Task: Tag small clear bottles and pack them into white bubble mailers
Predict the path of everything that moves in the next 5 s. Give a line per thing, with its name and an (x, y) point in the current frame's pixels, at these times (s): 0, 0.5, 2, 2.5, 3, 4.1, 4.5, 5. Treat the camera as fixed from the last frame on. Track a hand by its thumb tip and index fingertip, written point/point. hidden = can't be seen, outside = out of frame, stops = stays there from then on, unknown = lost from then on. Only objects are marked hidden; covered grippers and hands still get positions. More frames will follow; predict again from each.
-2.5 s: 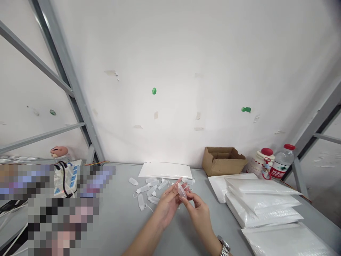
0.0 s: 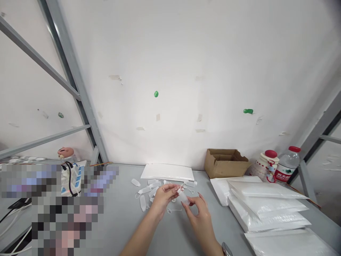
left hand: (179, 187)/(179, 186) (179, 189)/(180, 182) (180, 188)/(181, 191) (182, 189)/(183, 190) (181, 188)/(185, 188) (179, 184)/(178, 190) (179, 185)/(179, 194) (181, 188)/(182, 195)
right hand: (185, 203)/(185, 202) (183, 202)/(184, 201) (185, 199)/(184, 199) (186, 199)/(186, 196) (187, 196)/(182, 209) (185, 200)/(185, 200) (185, 197)/(182, 210) (184, 201)/(185, 208)

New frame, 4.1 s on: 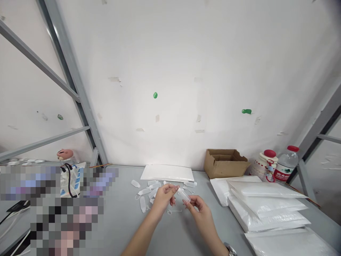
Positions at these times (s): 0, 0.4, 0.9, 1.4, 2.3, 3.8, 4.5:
left hand: (179, 185)/(178, 191) (179, 186)/(179, 195) (180, 188)/(182, 195) (177, 183)/(181, 189) (171, 183)/(172, 180) (177, 188)/(177, 188) (177, 186)/(180, 189)
right hand: (185, 200)/(185, 201) (185, 198)/(182, 211) (184, 201)/(185, 208) (187, 199)/(186, 205) stops

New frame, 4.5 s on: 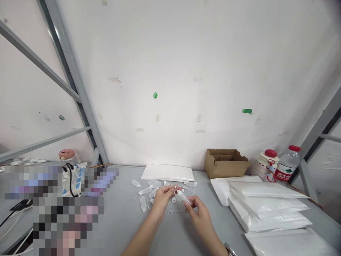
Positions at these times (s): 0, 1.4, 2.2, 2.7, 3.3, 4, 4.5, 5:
small clear bottle: (185, 199) (204, 188) stops
small clear bottle: (190, 184) (190, 184) (188, 190) (181, 194) (180, 200) (182, 197) stops
small white bottle cap: (180, 193) (205, 183) stops
thin white plastic ring tag: (172, 211) (172, 211) (172, 212) (174, 189) (178, 190) (177, 188) (177, 186) (175, 185)
left hand: (178, 185)/(180, 189) (169, 186)/(169, 187) (172, 217)/(170, 211) (177, 187)/(174, 188) (178, 188)/(178, 189) (179, 187)/(175, 179) (180, 188)/(182, 186) (179, 188)/(182, 189)
right hand: (185, 201)/(185, 204) (207, 192)/(210, 182) (191, 193)/(189, 192) (183, 198)/(181, 194) (180, 202)/(179, 197) (181, 200)/(182, 196) (183, 198)/(183, 196) (185, 200)/(183, 195)

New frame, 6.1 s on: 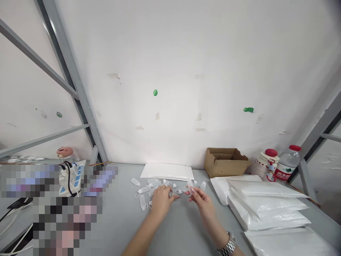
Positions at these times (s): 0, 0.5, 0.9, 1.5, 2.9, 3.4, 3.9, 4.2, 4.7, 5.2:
small clear bottle: (190, 186) (187, 187) (187, 188) (186, 189) (182, 199) (182, 197) stops
small white bottle cap: hidden hidden hidden (170, 188) (177, 191) stops
left hand: (177, 195)/(173, 193) (175, 196)/(175, 196) (175, 196)/(176, 196) (171, 188)/(175, 188) (177, 187)/(179, 186) (176, 186)/(179, 187) (175, 187)/(182, 182) (175, 183)/(181, 184) (178, 187)/(181, 183) (178, 187)/(181, 183)
right hand: (192, 189)/(188, 190) (189, 191)/(186, 192) (189, 191)/(186, 194) (187, 192)/(185, 193) (181, 199)/(180, 203) (182, 198)/(182, 204) (184, 196)/(181, 201) (183, 197)/(180, 198) (185, 195)/(181, 200) (184, 196)/(181, 197)

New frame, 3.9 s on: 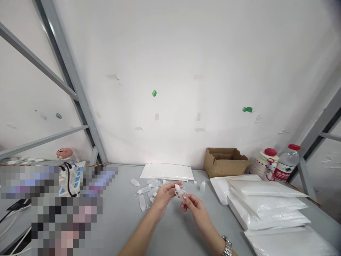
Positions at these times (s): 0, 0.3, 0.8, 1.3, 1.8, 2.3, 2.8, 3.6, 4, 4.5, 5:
thin white plastic ring tag: hidden hidden hidden (174, 190) (171, 197) (175, 188) (178, 180) hidden hidden (171, 182) (173, 186)
left hand: (175, 187)/(182, 182) (175, 184)/(181, 184) (177, 187)/(181, 184) (178, 187)/(181, 183) (178, 187)/(181, 183) (179, 188)/(180, 186) (179, 188)/(181, 181) (179, 186)/(181, 188) (179, 187)/(181, 189) (167, 177)/(169, 177) (172, 182)/(172, 182)
right hand: (183, 196)/(180, 201) (182, 197)/(180, 198) (185, 195)/(181, 200) (184, 196)/(181, 197) (184, 196)/(181, 202) (183, 198)/(182, 197) (188, 192)/(184, 199) (186, 198)/(186, 194) (184, 196)/(184, 199) (184, 196)/(184, 198) (183, 198)/(183, 201)

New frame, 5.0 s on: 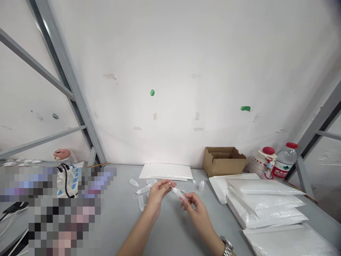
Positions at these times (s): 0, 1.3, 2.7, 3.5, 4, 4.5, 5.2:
small clear bottle: (181, 196) (182, 195) (184, 199) (208, 195) stops
small clear bottle: hidden hidden hidden hidden hidden (175, 183) (188, 188)
small white bottle cap: (175, 190) (176, 190) (181, 194) (199, 192) (210, 190) stops
left hand: (171, 182)/(171, 182) (173, 183)/(172, 183) (178, 186)/(180, 184) (159, 177)/(160, 177) (163, 186)/(161, 184) (159, 185)/(161, 178) (166, 186)/(170, 187)
right hand: (182, 198)/(182, 200) (182, 199)/(184, 200) (186, 204)/(185, 201) (206, 197)/(206, 191) (174, 190)/(165, 184) (175, 181)/(174, 180) (188, 190)/(189, 187)

